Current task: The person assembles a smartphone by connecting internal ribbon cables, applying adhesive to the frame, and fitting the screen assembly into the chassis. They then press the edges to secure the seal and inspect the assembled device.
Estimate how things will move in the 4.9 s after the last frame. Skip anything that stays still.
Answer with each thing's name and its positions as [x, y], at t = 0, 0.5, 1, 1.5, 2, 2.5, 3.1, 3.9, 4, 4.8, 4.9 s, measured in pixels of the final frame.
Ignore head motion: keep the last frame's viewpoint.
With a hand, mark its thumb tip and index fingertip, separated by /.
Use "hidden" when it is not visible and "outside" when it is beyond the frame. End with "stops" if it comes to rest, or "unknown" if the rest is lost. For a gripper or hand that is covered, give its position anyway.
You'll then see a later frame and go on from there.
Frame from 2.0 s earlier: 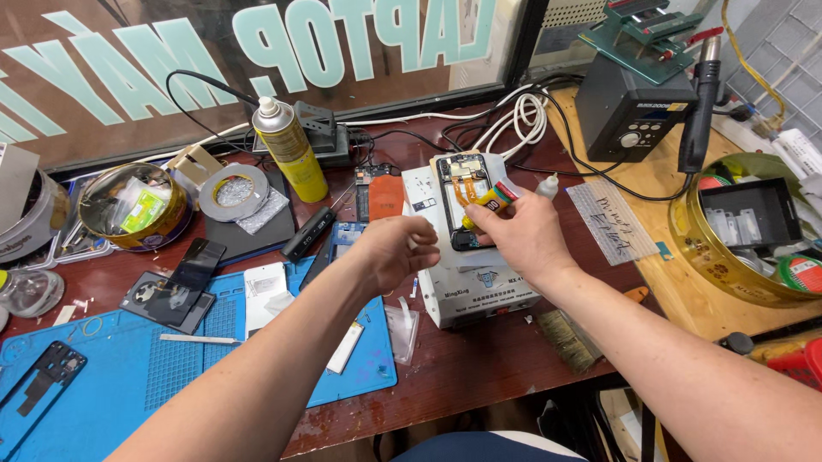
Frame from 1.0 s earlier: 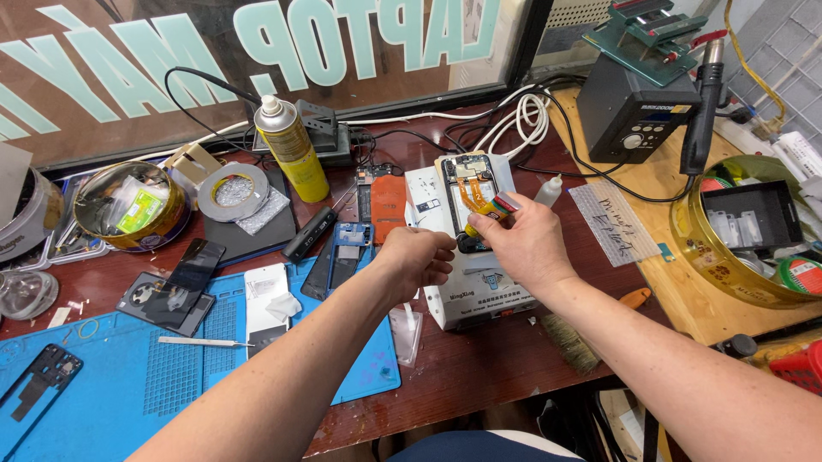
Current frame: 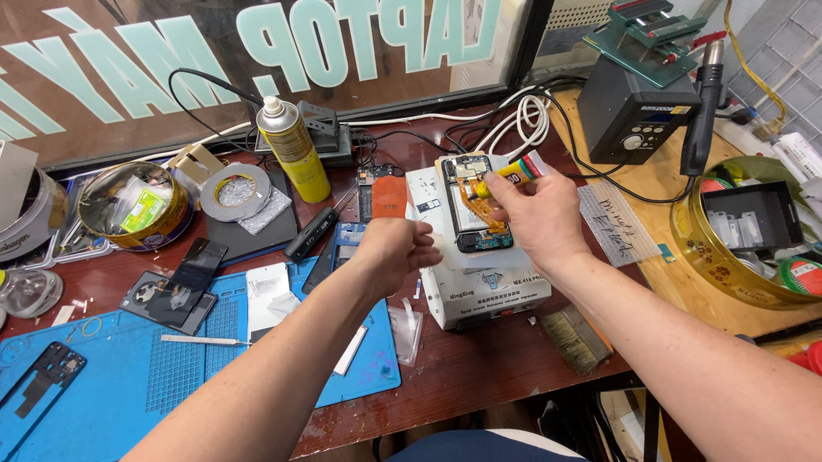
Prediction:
glue tube: [512, 175] [403, 220] [376, 234] [373, 218] [371, 202] [373, 214] [381, 220] [389, 228] stops
small white glue cap: hidden [396, 182] [355, 194] [362, 188] [371, 180] [399, 141] stops
left hand: [423, 223]/[429, 229] [384, 183]/[400, 181] [360, 187]/[379, 186] [377, 177]/[382, 170] [366, 166]/[377, 164] [380, 170]/[394, 164] [384, 175]/[405, 161] [398, 183]/[416, 171] stops
right hand: [487, 179]/[490, 186] [431, 212]/[393, 187] [377, 214]/[367, 201] [369, 200]/[377, 203] [390, 191]/[394, 199] [423, 151]/[426, 156] [413, 168]/[408, 174] [416, 145]/[410, 130] stops

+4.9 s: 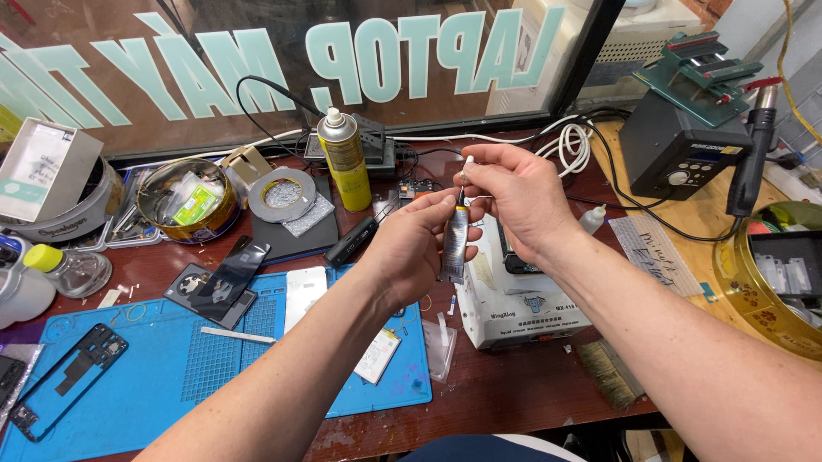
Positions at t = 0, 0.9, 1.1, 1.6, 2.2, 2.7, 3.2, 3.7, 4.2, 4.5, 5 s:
glue tube: [455, 243] [449, 245] [443, 240] [409, 247] [339, 245] [308, 269] [275, 294] stops
small white glue cap: [469, 163] [464, 166] [451, 187] [425, 209] [348, 231] [317, 249] [286, 268] stops
left hand: [450, 196]/[466, 194] [446, 200]/[461, 194] [442, 194]/[456, 192] [426, 206]/[433, 203] [342, 234]/[346, 240] [312, 250]/[305, 242] [487, 257]/[485, 258] [495, 267]/[491, 267] [492, 268]/[486, 273] stops
right hand: [471, 166]/[464, 154] [462, 175]/[458, 157] [456, 178]/[448, 172] [434, 196]/[437, 209] [412, 205]/[415, 212] [490, 181]/[488, 179] [542, 234]/[544, 228] [506, 250]/[511, 241] [500, 259]/[509, 243] stops

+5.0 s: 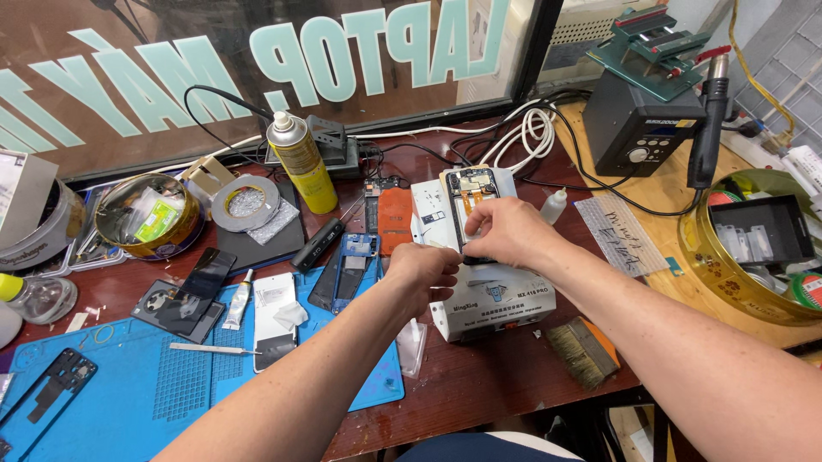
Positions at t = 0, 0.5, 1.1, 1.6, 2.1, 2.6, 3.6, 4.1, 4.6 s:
left hand: [459, 258]/[454, 263] [461, 256]/[457, 263] [462, 257]/[458, 263] [353, 252]/[350, 260] [466, 258]/[464, 263] stops
right hand: [470, 252]/[475, 236] [474, 240]/[473, 233] [476, 235]/[473, 231] [472, 219]/[472, 214] [478, 245]/[483, 236] [470, 254]/[478, 236] [476, 256]/[476, 242] [476, 256]/[478, 242] [485, 232]/[489, 227]

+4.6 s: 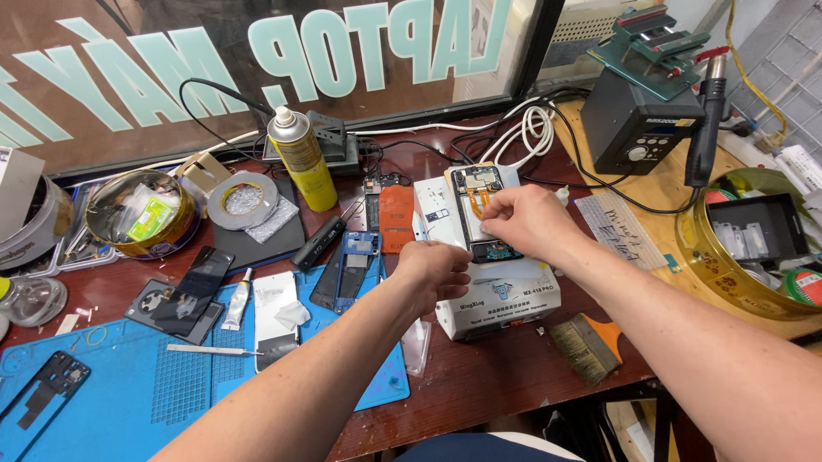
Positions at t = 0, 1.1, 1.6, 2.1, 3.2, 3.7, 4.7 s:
right hand: [487, 229]/[490, 224] [484, 246]/[511, 228] [494, 249]/[505, 229] [525, 232]/[523, 231] [511, 241]/[511, 237] [510, 243]/[511, 232] [514, 258]/[541, 223]

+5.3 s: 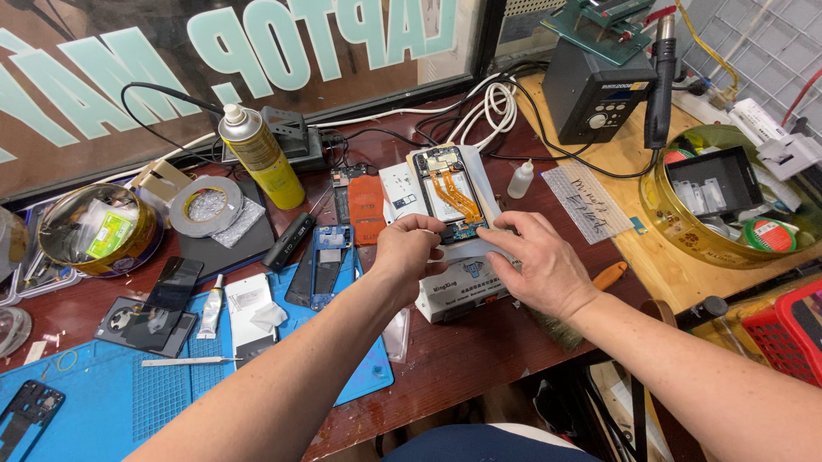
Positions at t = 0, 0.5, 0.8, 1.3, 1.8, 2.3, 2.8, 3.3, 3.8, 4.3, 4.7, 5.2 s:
left hand: [437, 238]/[443, 230] [432, 239]/[450, 229] [432, 239]/[422, 229] [435, 238]/[428, 229] [439, 238]/[434, 230] [440, 239]/[435, 231] [439, 239]/[434, 232] [440, 239]/[435, 231] [438, 238]/[434, 231] [429, 235]/[427, 234] [314, 269]/[307, 268] [317, 262]/[316, 260]
right hand: [492, 257]/[482, 230] [491, 264]/[481, 232] [495, 229]/[496, 216] [485, 225]/[490, 223] [488, 225]/[493, 223] [491, 235]/[484, 225] [497, 226]/[489, 220] [490, 226]/[489, 219] [488, 228]/[488, 221] [490, 214]/[490, 215] [490, 185]/[489, 188] [488, 179]/[491, 179]

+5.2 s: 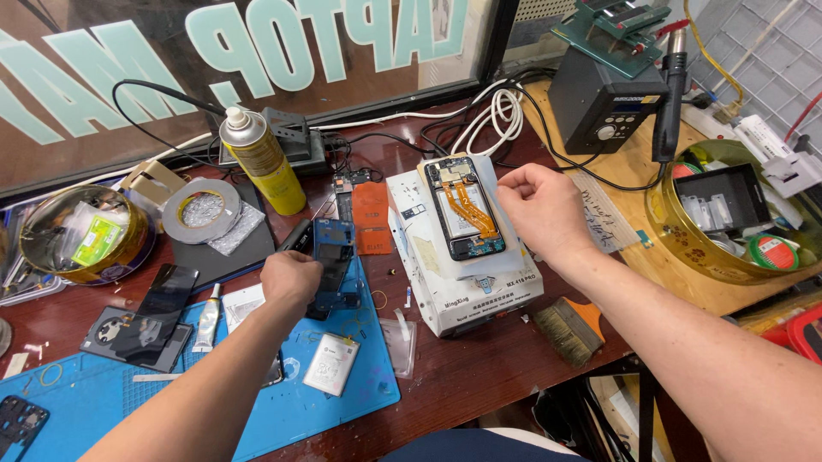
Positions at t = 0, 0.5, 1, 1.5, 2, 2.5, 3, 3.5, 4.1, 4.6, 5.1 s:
open phone with orange ribbon cables: [464, 208] [451, 196] [465, 197] [465, 199] [469, 198] [478, 192] [486, 179] [510, 182] [490, 204] [484, 206] [495, 203]
blue phone mid-frame: [334, 264] [354, 213] [388, 209] [391, 213] [393, 221] [399, 224] [397, 225] [446, 222] [463, 220] stops
left hand: [315, 268]/[313, 265] [332, 220]/[326, 222] [365, 213]/[358, 214] [365, 216]/[363, 218] [370, 224]/[369, 224] [375, 224]/[373, 226] [373, 225]/[371, 228] [430, 221]/[421, 222] [451, 203]/[442, 214] [456, 203]/[449, 213] [456, 202]/[448, 211]
right hand: [496, 190]/[499, 189] [441, 235]/[486, 161] [454, 218]/[491, 154] [449, 221]/[481, 156] [475, 188]/[476, 194] [485, 182]/[470, 187] [499, 173]/[473, 168] [515, 168]/[492, 161] [480, 199]/[465, 190] [475, 205]/[463, 196] [487, 198]/[470, 189]

